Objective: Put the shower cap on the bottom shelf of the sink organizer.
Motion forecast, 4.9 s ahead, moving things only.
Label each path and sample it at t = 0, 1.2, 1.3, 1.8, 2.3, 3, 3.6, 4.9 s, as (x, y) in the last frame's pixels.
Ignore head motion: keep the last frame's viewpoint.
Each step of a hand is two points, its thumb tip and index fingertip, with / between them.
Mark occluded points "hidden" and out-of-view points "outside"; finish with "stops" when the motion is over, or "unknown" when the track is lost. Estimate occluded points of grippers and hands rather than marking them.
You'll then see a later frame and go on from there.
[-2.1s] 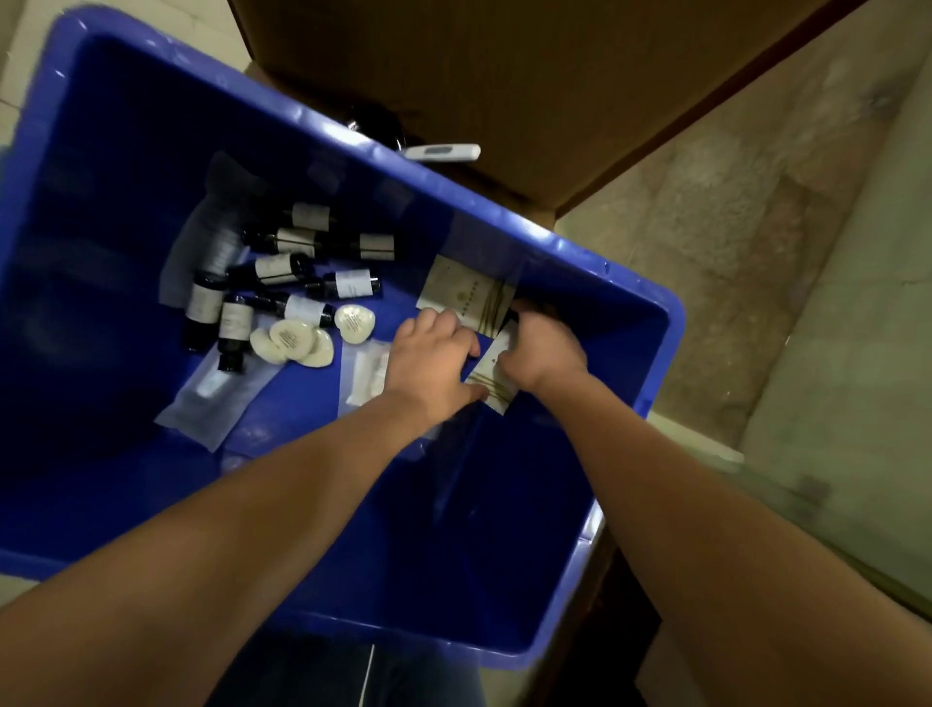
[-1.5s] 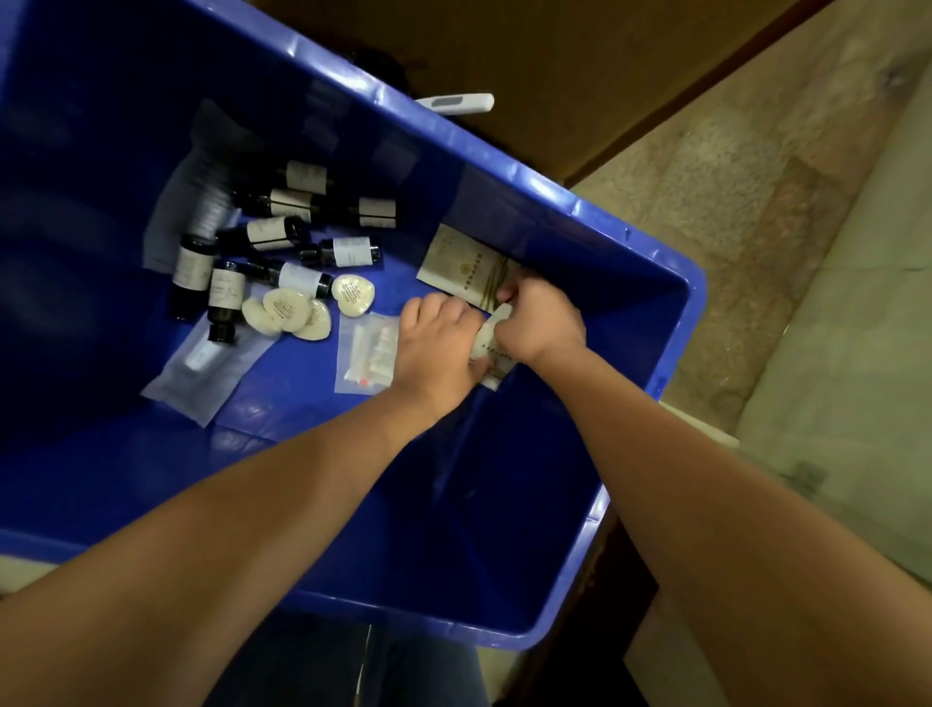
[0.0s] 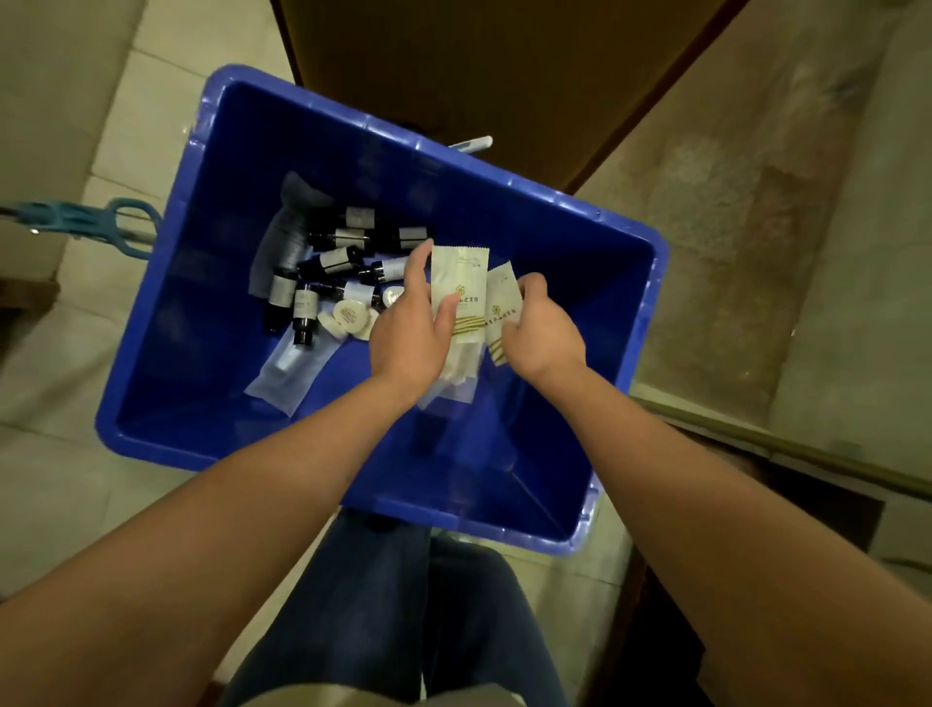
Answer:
cream shower cap packet with gold stripes: (459, 292) outside outside hidden hidden outside outside outside
cream shower cap packet with gold stripes: (502, 309) hidden hidden hidden hidden hidden outside outside
left hand: (449, 294)/(421, 240) outside outside outside outside outside outside outside
right hand: (513, 322)/(517, 298) outside outside outside outside outside outside outside

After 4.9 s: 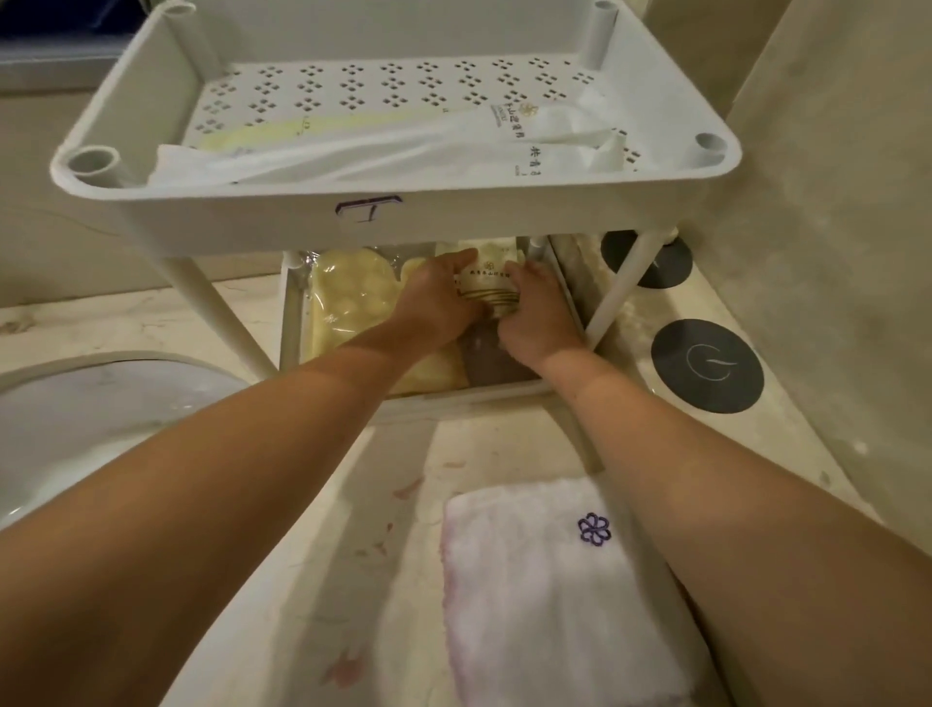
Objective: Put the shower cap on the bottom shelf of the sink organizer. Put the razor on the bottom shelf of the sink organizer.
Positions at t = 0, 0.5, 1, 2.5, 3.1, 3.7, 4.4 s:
left hand: (482, 311)/(468, 254) (497, 299)/(476, 244) (486, 317)/(473, 257) unknown

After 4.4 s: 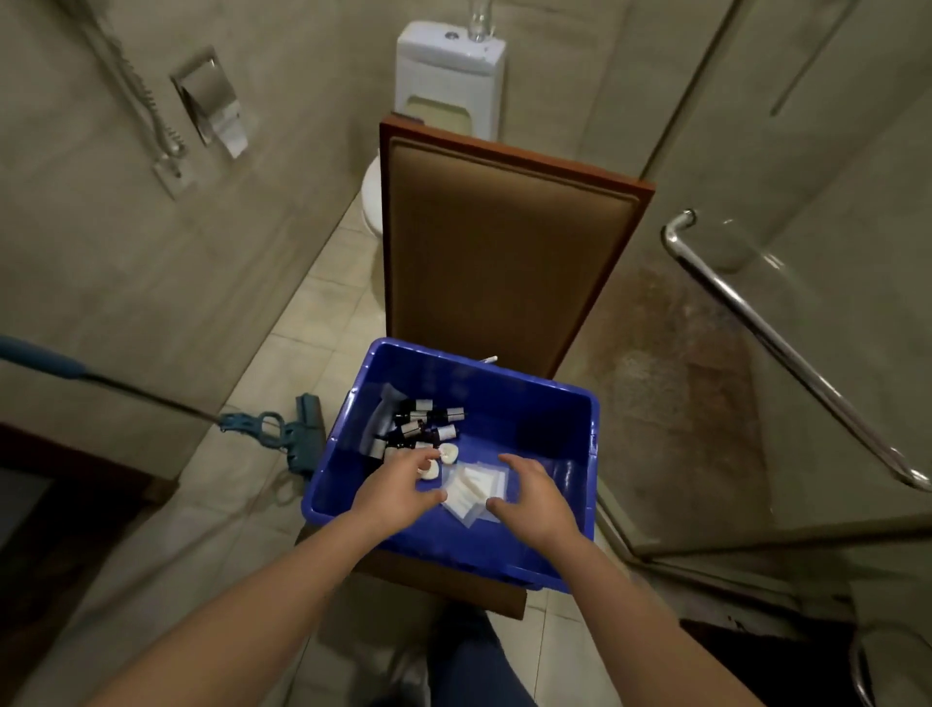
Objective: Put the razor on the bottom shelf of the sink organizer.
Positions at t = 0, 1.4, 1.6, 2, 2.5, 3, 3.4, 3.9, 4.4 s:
clear amenity sachet with pink and dark strips: (467, 494) (466, 489) (464, 492) (461, 498) (454, 463) (491, 442) (588, 479) outside outside
clear amenity sachet with pink and dark strips: (484, 485) (476, 484) (475, 486) (475, 478) (490, 446) (534, 456) (661, 512) outside outside
left hand: (447, 489)/(438, 448) (456, 487)/(451, 461) (456, 490)/(454, 470) (456, 484)/(455, 480) (442, 445)/(452, 451) (475, 443)/(496, 415) (580, 461)/(580, 461) outside/(891, 699) outside
right hand: (487, 496)/(501, 448) (485, 479)/(480, 460) (485, 477)/(480, 460) (485, 475)/(491, 476) (509, 442)/(501, 432) (559, 452)/(549, 446) (694, 513)/(692, 513) outside outside

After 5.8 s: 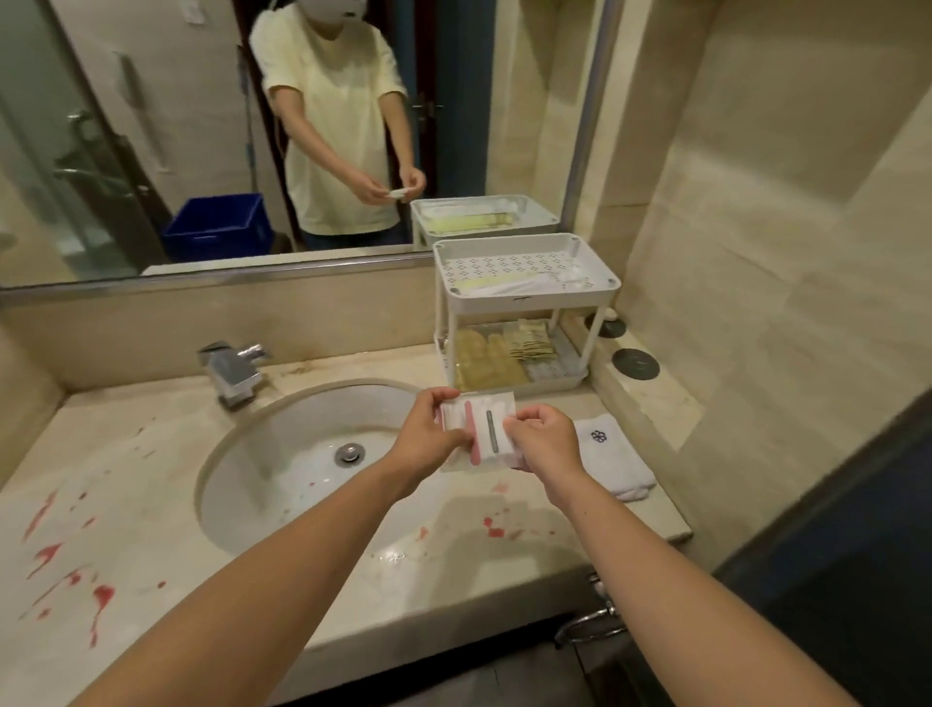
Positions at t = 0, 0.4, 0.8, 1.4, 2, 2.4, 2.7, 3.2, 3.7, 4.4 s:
clear amenity sachet with pink and dark strips: (466, 430) (500, 408) (536, 376) (535, 358) (527, 361) (526, 364) (528, 362) (530, 358) (530, 358) hidden
clear amenity sachet with pink and dark strips: (491, 429) (516, 410) (550, 376) (544, 357) (534, 359) (534, 363) (535, 361) (538, 357) (538, 357) hidden
left hand: (472, 433)/(456, 392) (496, 421)/(486, 380) (538, 392)/(521, 355) (539, 374)/(518, 343) (531, 375)/(514, 345) (529, 377)/(511, 345) (529, 377)/(510, 344) (510, 372)/(495, 351) (425, 425)/(408, 403) outside
right hand: (509, 423)/(510, 421) (519, 428)/(532, 380) (550, 398)/(557, 354) (548, 368)/(547, 345) (536, 370)/(535, 349) (536, 378)/(534, 361) (537, 369)/(534, 360) (526, 372)/(524, 357) (441, 408)/(432, 388) outside/(161, 676)

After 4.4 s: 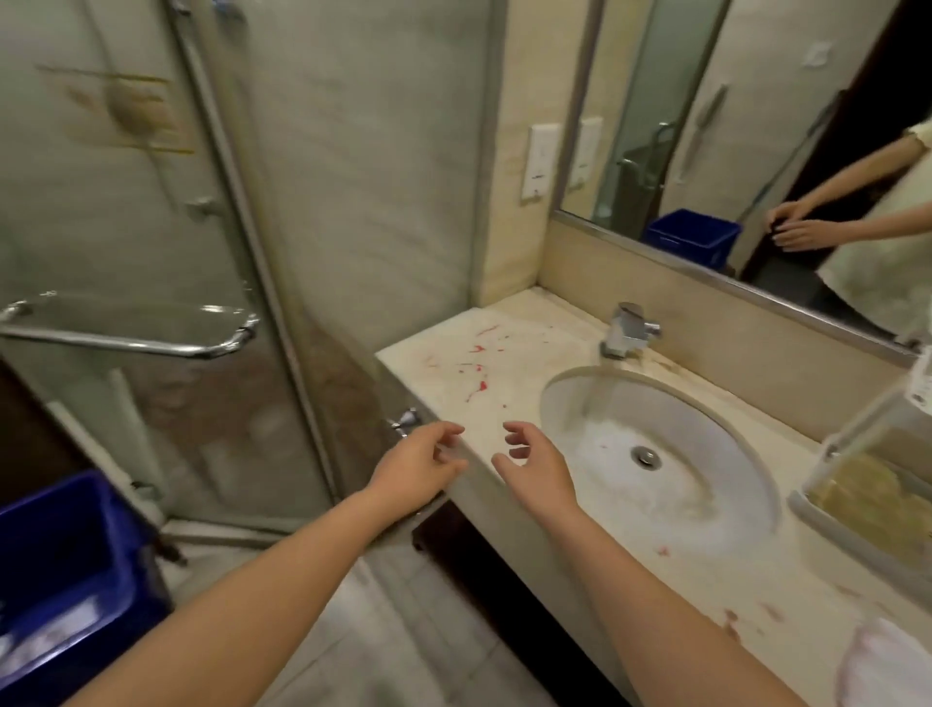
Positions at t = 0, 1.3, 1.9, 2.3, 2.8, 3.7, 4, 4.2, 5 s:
clear sachets with white cotton items and pink sticks: hidden hidden (81, 624) (81, 624) (81, 624) (73, 631) (62, 631) (47, 618) (80, 498)
left hand: (463, 465)/(464, 431) (83, 503)/(47, 487) (7, 555)/outside outside (9, 635)/outside (42, 651)/(34, 629) (41, 640)/(36, 630) (31, 625)/(18, 615) (72, 488)/(65, 479)
right hand: (496, 455)/(502, 425) (111, 470)/(89, 445) (52, 514)/(29, 491) (7, 544)/(2, 524) (43, 596)/(53, 572) (85, 619)/(85, 597) (74, 612)/(71, 597) (65, 595)/(53, 583) (102, 471)/(98, 458)

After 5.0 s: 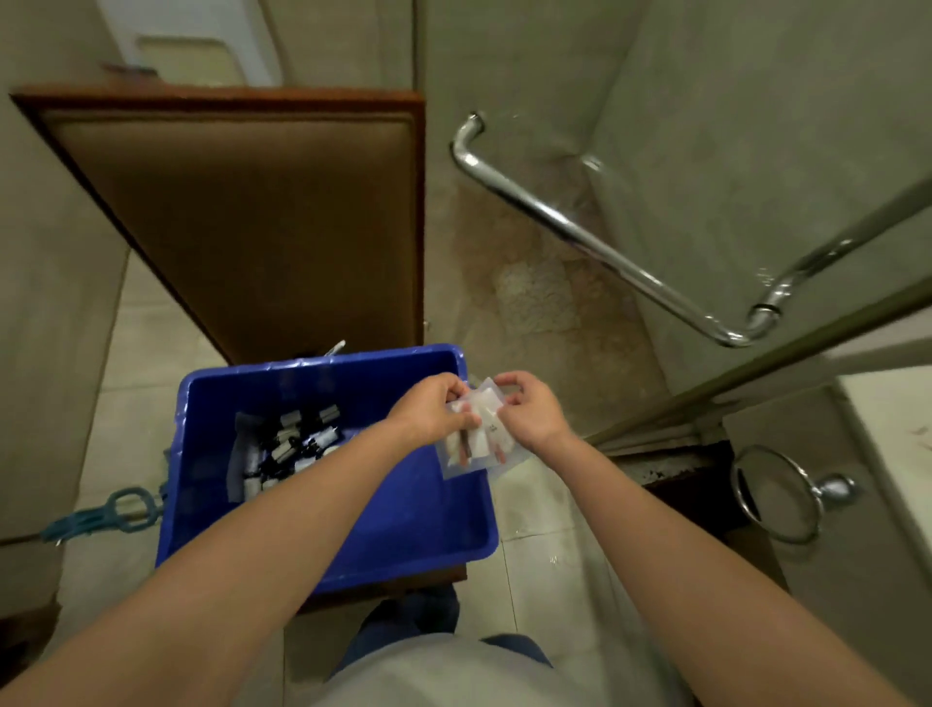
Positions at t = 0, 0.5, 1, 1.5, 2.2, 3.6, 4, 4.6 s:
clear sachets with white cotton items and pink sticks: (479, 431) (706, 486) outside outside outside outside outside outside
left hand: (481, 423)/(473, 405) (707, 466)/(695, 458) outside/(928, 559) outside outside outside outside outside
right hand: (508, 412)/(495, 384) (753, 482)/(767, 458) outside outside outside outside outside outside

